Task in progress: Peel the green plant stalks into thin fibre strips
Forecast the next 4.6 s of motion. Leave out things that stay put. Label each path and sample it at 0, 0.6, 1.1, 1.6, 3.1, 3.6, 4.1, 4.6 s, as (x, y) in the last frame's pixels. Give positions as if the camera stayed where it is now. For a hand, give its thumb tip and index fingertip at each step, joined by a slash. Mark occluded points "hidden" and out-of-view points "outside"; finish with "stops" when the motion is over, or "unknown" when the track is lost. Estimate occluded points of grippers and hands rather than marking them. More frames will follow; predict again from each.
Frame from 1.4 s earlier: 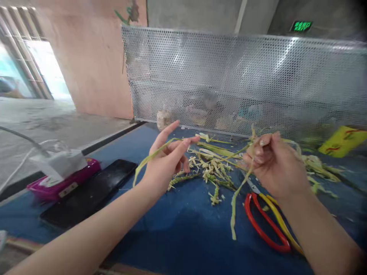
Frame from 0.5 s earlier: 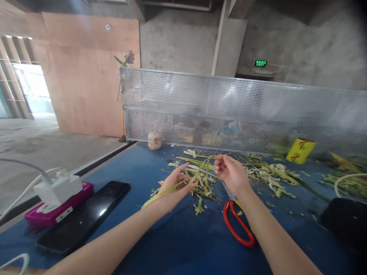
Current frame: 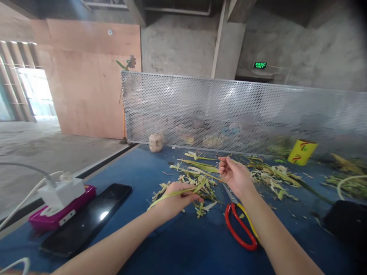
green plant stalk with dangling fibre strips: (204, 180) (194, 180) (194, 182) (201, 185) (201, 177) (195, 177) (200, 181) (212, 184)
left hand: (201, 196)/(204, 198) (199, 189)/(201, 185) (197, 191)/(199, 197) (200, 194)/(203, 201) (196, 187)/(199, 188) (196, 186)/(197, 180) (200, 190)/(201, 186) (210, 243)/(220, 226)
right hand: (225, 159)/(220, 160) (238, 157)/(235, 157) (201, 179)/(193, 177) (211, 184)/(212, 185) (218, 171)/(216, 170) (211, 173)/(206, 171) (204, 169)/(196, 170) (213, 167)/(208, 163)

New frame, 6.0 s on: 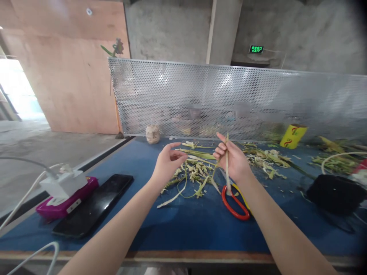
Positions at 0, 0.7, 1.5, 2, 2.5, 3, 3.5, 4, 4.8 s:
green plant stalk with dangling fibre strips: (225, 155) (197, 159) (199, 161) (192, 160) (192, 160) (192, 164) (196, 163) (230, 161) (199, 160)
left hand: (188, 156)/(181, 145) (195, 162)/(189, 145) (197, 163)/(187, 140) (187, 152)/(177, 140) (188, 153)/(176, 139) (187, 152)/(176, 139) (192, 156)/(182, 141) (187, 181)/(188, 159) (191, 159)/(180, 142)
right hand: (225, 141)/(216, 133) (198, 158)/(191, 149) (200, 159)/(200, 142) (197, 162)/(188, 157) (196, 163)/(192, 173) (196, 168)/(189, 174) (196, 162)/(191, 164) (226, 143)/(229, 145) (197, 156)/(199, 161)

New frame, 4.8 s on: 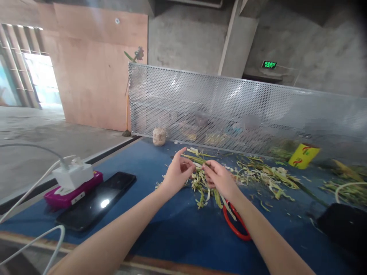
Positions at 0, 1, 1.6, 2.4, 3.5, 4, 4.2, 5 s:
green plant stalk with dangling fibre strips: (204, 168) (200, 177) (201, 172) (207, 176) (200, 170) (200, 171) (200, 173) (201, 174)
left hand: (196, 167)/(187, 148) (200, 174)/(188, 152) (196, 167)/(183, 146) (170, 161)/(176, 146) (197, 173)/(182, 144) (197, 173)/(191, 152) (196, 175)/(197, 154) (195, 176)/(196, 180)
right hand: (202, 165)/(204, 169) (197, 174)/(198, 181) (201, 174)/(202, 182) (202, 168)/(203, 174) (200, 168)/(198, 175) (203, 169)/(198, 175) (201, 170)/(204, 180) (202, 171)/(193, 167)

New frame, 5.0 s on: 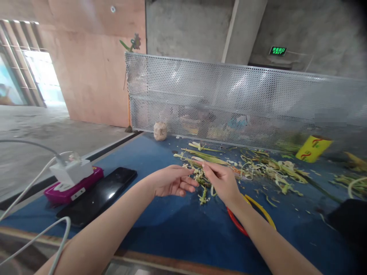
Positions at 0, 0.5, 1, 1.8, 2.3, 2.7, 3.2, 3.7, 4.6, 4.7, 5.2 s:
green plant stalk with dangling fibre strips: (203, 170) (195, 176) (198, 171) (200, 166) (199, 169) stops
left hand: (197, 171)/(197, 175) (192, 174)/(196, 170) (196, 170)/(191, 156) (198, 168)/(189, 147) (200, 172)/(193, 150) stops
right hand: (204, 166)/(194, 162) (197, 178)/(185, 173) (200, 172)/(189, 166) (203, 166)/(200, 165) (202, 167)/(204, 160) (200, 172)/(202, 154) (201, 168)/(204, 154) (202, 170)/(197, 161) (203, 171)/(197, 170) stops

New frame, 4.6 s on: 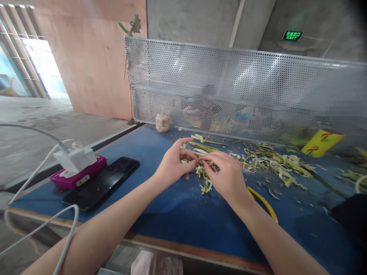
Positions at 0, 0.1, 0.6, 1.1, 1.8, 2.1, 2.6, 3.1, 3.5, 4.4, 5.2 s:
left hand: (201, 162)/(194, 140) (199, 163)/(194, 139) (198, 163)/(196, 138) (196, 164)/(197, 141) (196, 166)/(195, 141) (196, 165)/(195, 140) (195, 163)/(197, 135) (196, 164)/(191, 130) (196, 165)/(191, 131) (198, 164)/(185, 129) (199, 163)/(186, 129)
right hand: (206, 161)/(200, 160) (205, 162)/(199, 161) (204, 162)/(198, 159) (204, 162)/(198, 158) (205, 163)/(204, 168) (204, 165)/(202, 167) (206, 162)/(203, 164) (205, 162)/(202, 164) (204, 163)/(200, 165) (205, 161)/(200, 161) (206, 162)/(202, 163)

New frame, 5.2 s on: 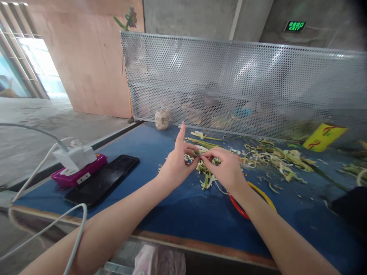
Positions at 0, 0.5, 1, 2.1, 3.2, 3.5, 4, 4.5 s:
green plant stalk with dangling fibre strips: (201, 156) (201, 156) (200, 158) (200, 154) (200, 157) (197, 163) (191, 174) (192, 174)
left hand: (197, 159)/(183, 125) (197, 159)/(184, 125) (197, 159)/(187, 127) (198, 154)/(183, 132) (200, 162)/(193, 138) (200, 167)/(196, 147) (195, 175)/(195, 155) (197, 176)/(199, 157)
right hand: (204, 158)/(201, 159) (205, 157)/(202, 160) (202, 160)/(199, 159) (203, 156)/(200, 157) (203, 156)/(205, 159) (200, 162)/(201, 167) (196, 179)/(196, 182) (197, 179)/(196, 184)

